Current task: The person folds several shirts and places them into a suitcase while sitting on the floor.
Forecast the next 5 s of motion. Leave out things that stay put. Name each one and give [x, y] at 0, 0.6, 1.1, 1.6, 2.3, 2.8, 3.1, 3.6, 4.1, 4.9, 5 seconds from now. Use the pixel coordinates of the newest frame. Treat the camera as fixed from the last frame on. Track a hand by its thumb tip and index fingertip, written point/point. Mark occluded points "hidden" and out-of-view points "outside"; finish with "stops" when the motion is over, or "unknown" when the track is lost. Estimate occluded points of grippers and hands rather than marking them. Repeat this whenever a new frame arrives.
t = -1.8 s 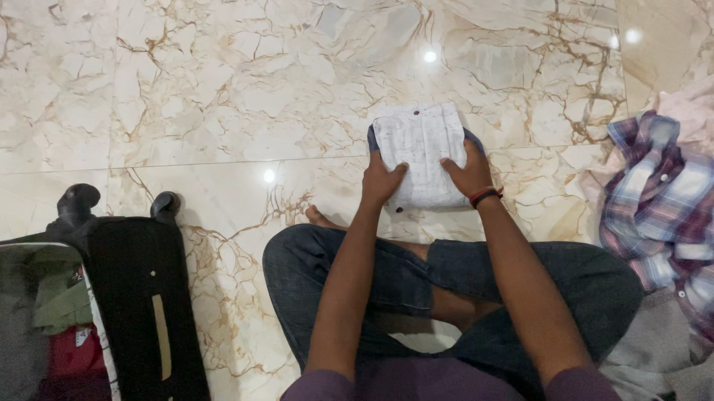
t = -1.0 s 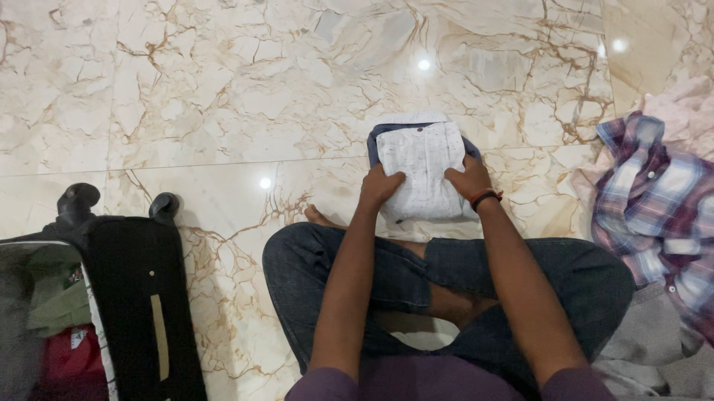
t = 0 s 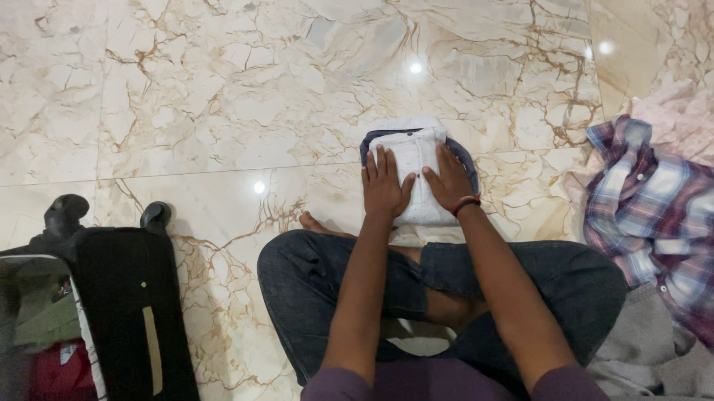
left hand: [414, 175]/[388, 150] [404, 175]/[376, 152] [391, 166]/[380, 166] [415, 171]/[405, 154] [467, 219]/[462, 203] [476, 234]/[466, 216] [469, 236]/[469, 215] [453, 222]/[445, 202] [439, 198]/[430, 198] [428, 189]/[427, 192] [429, 189]/[429, 192]
right hand: [426, 170]/[439, 146] [424, 177]/[446, 158] [448, 165]/[455, 175] [453, 164]/[449, 166] [442, 167]/[446, 160] [454, 169]/[457, 155] [459, 169]/[457, 154] [456, 167]/[457, 155] [458, 174]/[464, 165] [477, 170]/[478, 165] [478, 165]/[477, 164]

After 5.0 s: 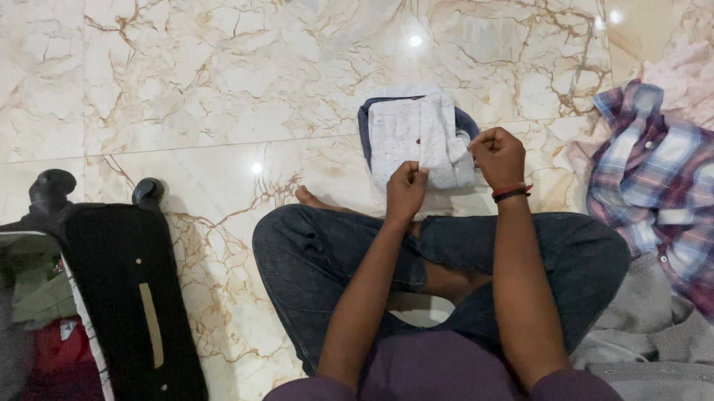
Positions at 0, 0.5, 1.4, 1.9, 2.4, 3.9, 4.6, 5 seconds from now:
white and navy collared shirt: [417, 139] [415, 138] [415, 136] [418, 135] [423, 133] [422, 117] stops
left hand: [425, 169]/[425, 173] [386, 158]/[375, 158] [383, 150]/[384, 162] [379, 147]/[379, 157] [390, 156]/[381, 161] [387, 131]/[389, 143] [373, 123]/[376, 133] [369, 118]/[374, 128]
right hand: [476, 145]/[475, 143] [452, 162]/[452, 168] [434, 175]/[445, 178] [453, 169]/[459, 173] [471, 154]/[468, 155] [442, 145]/[445, 149] [429, 161]/[436, 158] [444, 148]/[447, 149]

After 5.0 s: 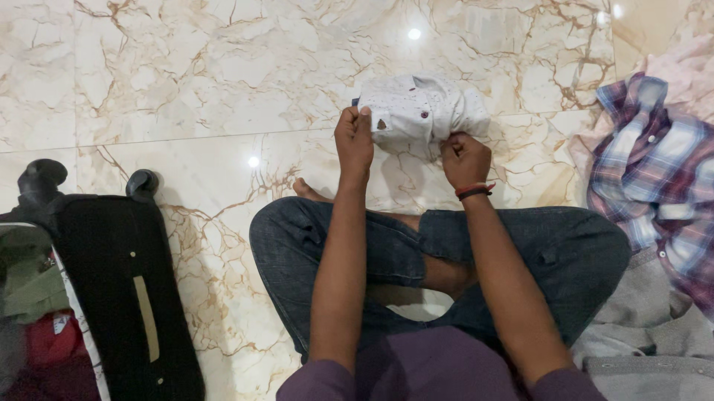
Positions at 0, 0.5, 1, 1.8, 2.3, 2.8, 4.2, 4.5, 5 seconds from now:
white and navy collared shirt: [419, 111] [416, 131] stops
left hand: [368, 111]/[373, 120] [380, 161]/[375, 164] [372, 114]/[368, 123] [360, 106]/[361, 121] [364, 104]/[365, 119] stops
right hand: [444, 142]/[447, 143] [486, 137]/[485, 138] [441, 113]/[445, 116] [445, 93]/[446, 99] [436, 93]/[438, 97] [440, 98]/[439, 103] [451, 89]/[452, 97] [427, 94]/[438, 93] [452, 87]/[452, 92]

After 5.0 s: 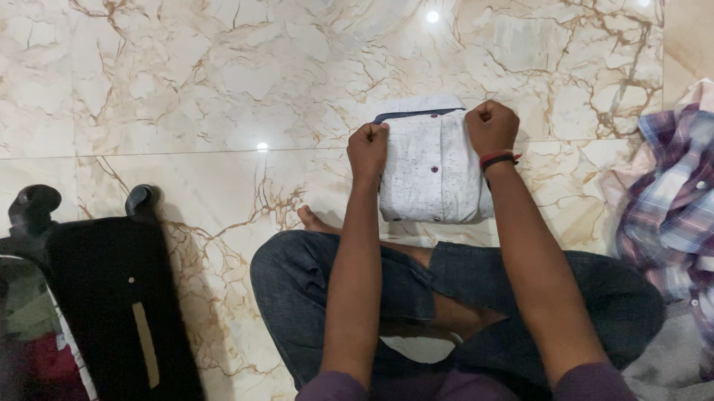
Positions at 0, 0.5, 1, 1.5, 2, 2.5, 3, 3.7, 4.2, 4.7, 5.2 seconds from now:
white and navy collared shirt: [432, 160] [435, 157] [437, 157] [431, 160] [429, 158] [432, 158] [434, 157] [431, 160] [446, 144] [445, 167] [440, 171]
left hand: [385, 125]/[382, 143] [384, 122]/[387, 136] [381, 117]/[382, 130] [398, 137]/[391, 154] [380, 133]/[381, 150] [385, 116]/[384, 139] [389, 123]/[392, 143] [395, 125]/[361, 128] [410, 135]/[407, 124] [394, 191]/[401, 178] [428, 180]/[422, 162]
right hand: [475, 112]/[474, 117] [480, 108]/[481, 119] [494, 106]/[490, 120] [460, 138]/[473, 149] [496, 132]/[491, 153] [466, 96]/[476, 123] [472, 99]/[477, 123] [476, 126]/[503, 122] [482, 138]/[482, 121] [524, 179]/[511, 166] [478, 167]/[489, 144]

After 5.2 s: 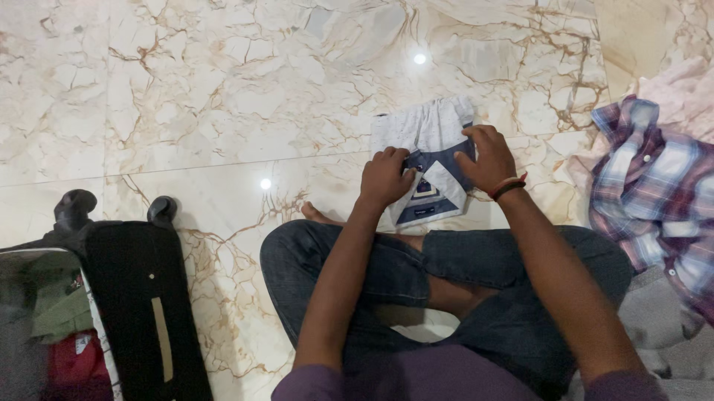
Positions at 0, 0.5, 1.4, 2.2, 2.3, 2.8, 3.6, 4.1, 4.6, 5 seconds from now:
white and navy collared shirt: [424, 162] [423, 158] [426, 158] [428, 162] [427, 161] [430, 159] [424, 164] [454, 153] [453, 151] [433, 139]
left hand: [413, 171]/[406, 154] [413, 147]/[403, 141] [438, 163]/[438, 143] [382, 130]/[378, 149] [377, 127]/[374, 144] [380, 124]/[374, 148] [397, 153]/[379, 157] [477, 231]/[478, 221] [404, 172]/[394, 173] [393, 165]/[385, 173]
right hand: [459, 155]/[467, 133] [444, 155]/[453, 133] [444, 183]/[450, 173] [459, 111]/[468, 125] [467, 104]/[475, 119] [467, 113]/[476, 120] [451, 149]/[469, 135] [406, 139]/[389, 113] [469, 188]/[490, 203] [467, 171]/[481, 178]

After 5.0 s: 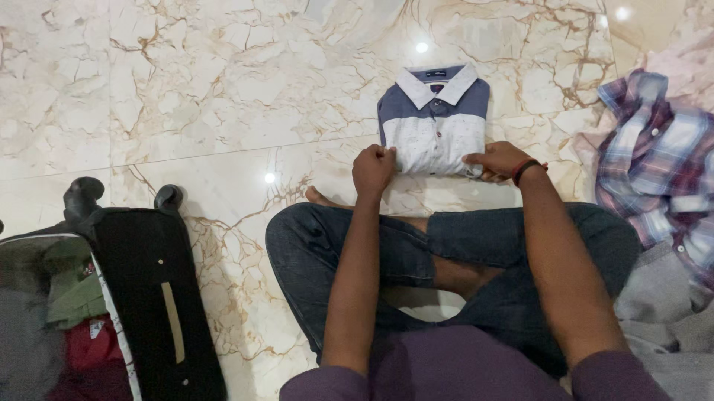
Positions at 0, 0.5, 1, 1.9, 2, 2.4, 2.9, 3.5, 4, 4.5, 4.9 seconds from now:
left hand: [393, 150]/[385, 158] [383, 154]/[377, 159] [388, 168]/[383, 168] [380, 164]/[379, 162] [383, 164]/[378, 161] [419, 164]/[423, 150] [426, 170]/[432, 160] [427, 165]/[435, 150] [405, 149]/[398, 134] [405, 138]/[372, 132] [406, 142]/[404, 140]
right hand: [468, 155]/[482, 162] [483, 156]/[493, 163] [473, 176]/[475, 168] [482, 159]/[492, 153] [483, 161]/[490, 153] [432, 164]/[442, 164] [434, 163]/[439, 167] [426, 192]/[433, 190] [433, 170]/[434, 167] [473, 125]/[497, 119] [466, 123]/[456, 129]

